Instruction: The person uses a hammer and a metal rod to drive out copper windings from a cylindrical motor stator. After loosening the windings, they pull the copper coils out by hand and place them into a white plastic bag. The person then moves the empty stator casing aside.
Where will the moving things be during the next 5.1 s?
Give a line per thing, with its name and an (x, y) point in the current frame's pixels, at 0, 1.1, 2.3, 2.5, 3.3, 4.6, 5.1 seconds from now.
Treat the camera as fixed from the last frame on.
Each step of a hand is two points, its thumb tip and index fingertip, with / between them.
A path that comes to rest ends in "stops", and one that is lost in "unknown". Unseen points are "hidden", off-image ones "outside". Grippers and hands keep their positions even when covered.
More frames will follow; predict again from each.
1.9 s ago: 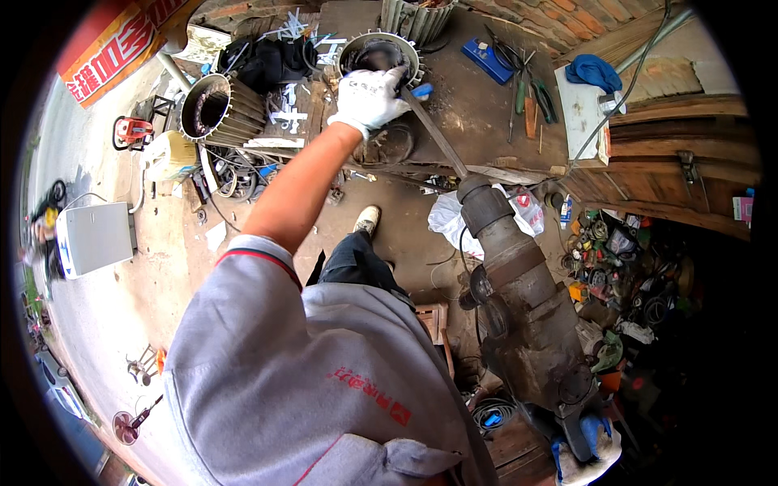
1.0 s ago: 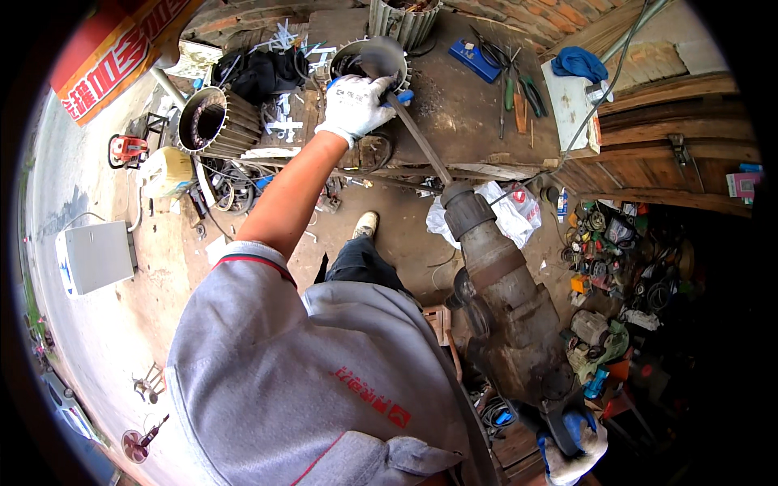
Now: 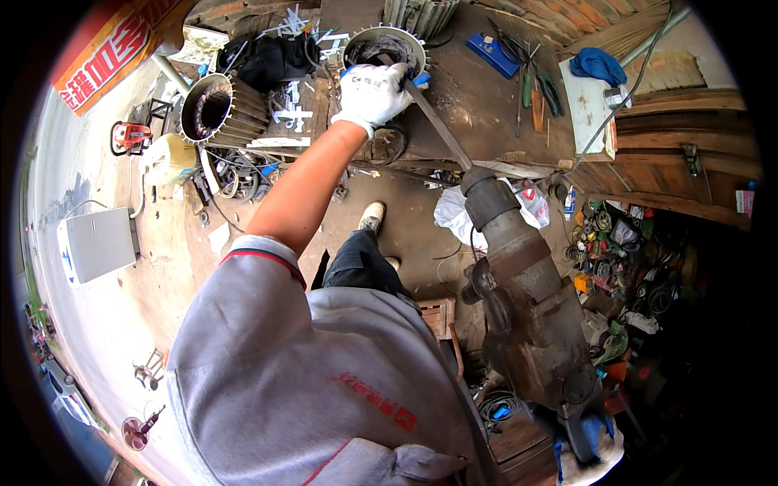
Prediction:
electric demolition hammer with chisel: (525, 277) (553, 249) (554, 159) (551, 159) (558, 137) stops
finned cylindrical motor stator: (384, 58) (383, 72) (383, 72) (383, 72) (383, 72) (377, 73) (376, 75)
bundle of dark copper windings: (387, 51) (387, 51) hidden hidden hidden (371, 73) (381, 78)
left hand: (411, 85)/(403, 68) (501, 202)/(531, 180) (531, 80)/(540, 69) (537, 154)/(548, 131) (368, 76)/(374, 65) (319, 27)/(337, 26) (309, 36)/(328, 30)
right hand: (566, 435)/(594, 414) (612, 437)/(637, 425) (571, 217)/(571, 201) (570, 217)/(570, 205) (567, 236)/(583, 234) (387, 87)/(394, 71) (398, 83)/(402, 66)

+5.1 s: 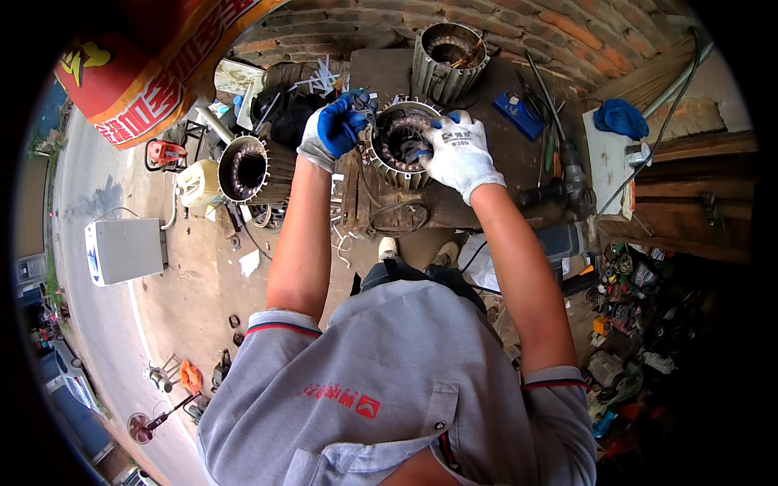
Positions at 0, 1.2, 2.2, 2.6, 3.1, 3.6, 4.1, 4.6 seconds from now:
bundle of dark copper windings: (411, 148) (396, 138) (393, 144) (408, 144) (402, 142) hidden hidden hidden
right hand: (426, 156)/(431, 136) (412, 138)/(414, 115) (389, 143)/(400, 129) (426, 148)/(435, 138) (417, 138)/(426, 132) (405, 133)/(419, 137) (406, 138)/(416, 138) (407, 140)/(419, 139)

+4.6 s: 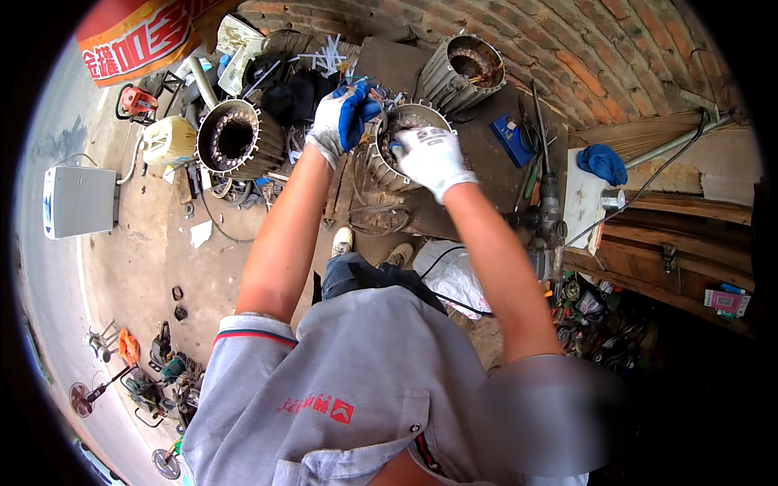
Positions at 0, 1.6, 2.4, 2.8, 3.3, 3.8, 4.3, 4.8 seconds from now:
left hand: (362, 86)/(371, 85) (352, 86)/(366, 83) (358, 91)/(359, 91) (359, 96)/(359, 96) (362, 96)/(363, 95) stops
right hand: (407, 142)/(416, 144) (408, 155)/(416, 143) (409, 154)/(407, 150) (431, 133)/(430, 135) (426, 144)/(432, 128) (395, 160)/(413, 151) (411, 151)/(420, 145) (418, 163)/(421, 145)

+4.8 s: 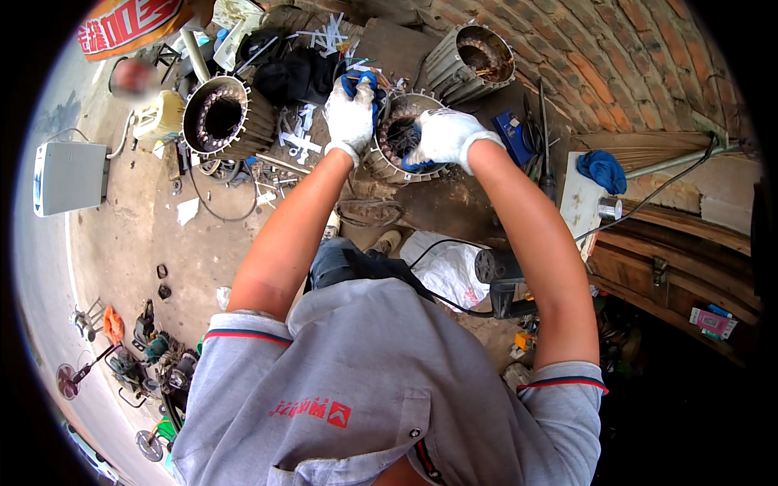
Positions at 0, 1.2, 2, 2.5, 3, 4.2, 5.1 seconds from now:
bundle of dark copper windings: (404, 136) (410, 139) (404, 141) (415, 139) (408, 137) (409, 137) (465, 123)
right hand: (415, 154)/(420, 134) (433, 152)/(433, 145) (417, 153)/(426, 146) (438, 155)/(445, 136) (432, 151)/(431, 143) (435, 142)/(437, 136) (460, 127)/(468, 115)

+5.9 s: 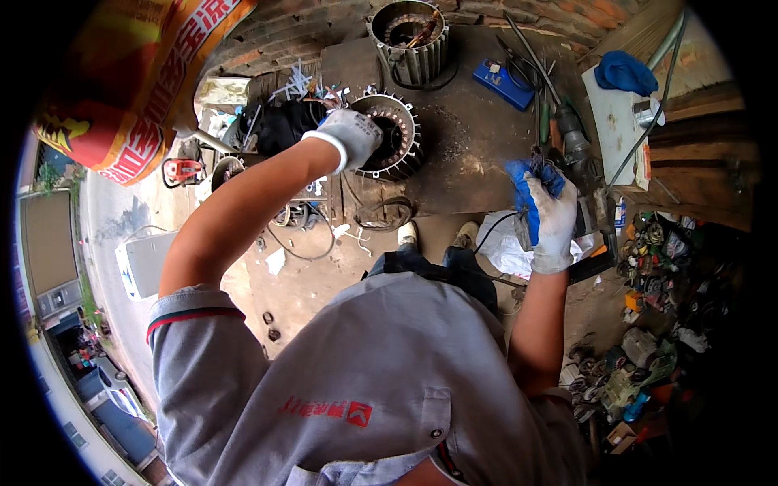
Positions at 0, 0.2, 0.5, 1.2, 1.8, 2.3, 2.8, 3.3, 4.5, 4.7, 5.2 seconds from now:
bundle of dark copper windings: (542, 173) (543, 182) (536, 192) (505, 191) (505, 204) (501, 204) (498, 203) (511, 207) hidden hidden (556, 284)
white plastic bag: (504, 243) (504, 243) (504, 243) (504, 243) (504, 243) (504, 243) (504, 243) (504, 243) (504, 243) (504, 243) (577, 287)
left hand: (357, 147)/(361, 146) (351, 150)/(356, 145) (354, 147)/(356, 140) (353, 151)/(354, 136) (352, 156)/(347, 148) (363, 146)/(354, 146) (356, 143)/(347, 138) (347, 145)/(343, 135) (358, 287)/(357, 291) (371, 304)/(372, 305) (529, 280)/(530, 282)
right hand: (525, 171)/(523, 162) (526, 184)/(524, 175) (522, 192)/(519, 186) (489, 192)/(487, 190) (492, 209)/(491, 201) (488, 205)/(486, 201) (488, 206)/(487, 199) (494, 205)/(494, 203) (455, 221)/(452, 222) (472, 221)/(473, 226) (555, 283)/(560, 279)

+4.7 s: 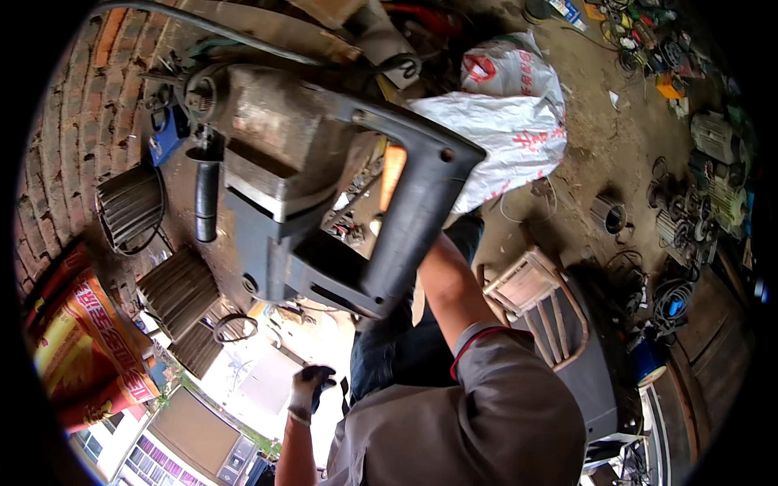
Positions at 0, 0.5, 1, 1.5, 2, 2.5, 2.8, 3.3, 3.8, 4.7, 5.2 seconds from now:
bundle of dark copper windings: hidden (546, 170) (602, 158) (637, 206) hidden hidden hidden hidden hidden hidden hidden
white plastic bag: (504, 143) (507, 191) (535, 185) (552, 160) (541, 154) (541, 154) (550, 155) (582, 140) (580, 163) (560, 164) (562, 171)
left hand: (321, 370)/(327, 367) (494, 204)/(500, 204) (493, 201)/(472, 181) (501, 145)/(493, 148) (483, 139)/(463, 153) (483, 150)/(463, 152) (496, 180)/(456, 153) (353, 389)/(348, 346) (173, 321)/(164, 312) (186, 275)/(187, 267) (166, 316)/(160, 306)
right hand: (402, 180)/(413, 179) (543, 171)/(547, 158) (600, 161)/(609, 147) (624, 199)/(628, 178) (570, 178)/(573, 171) (550, 165)/(555, 158) (558, 163)/(559, 148) (601, 164)/(594, 149) (614, 132)/(595, 95) (577, 147)/(560, 110) (588, 165)/(569, 123)

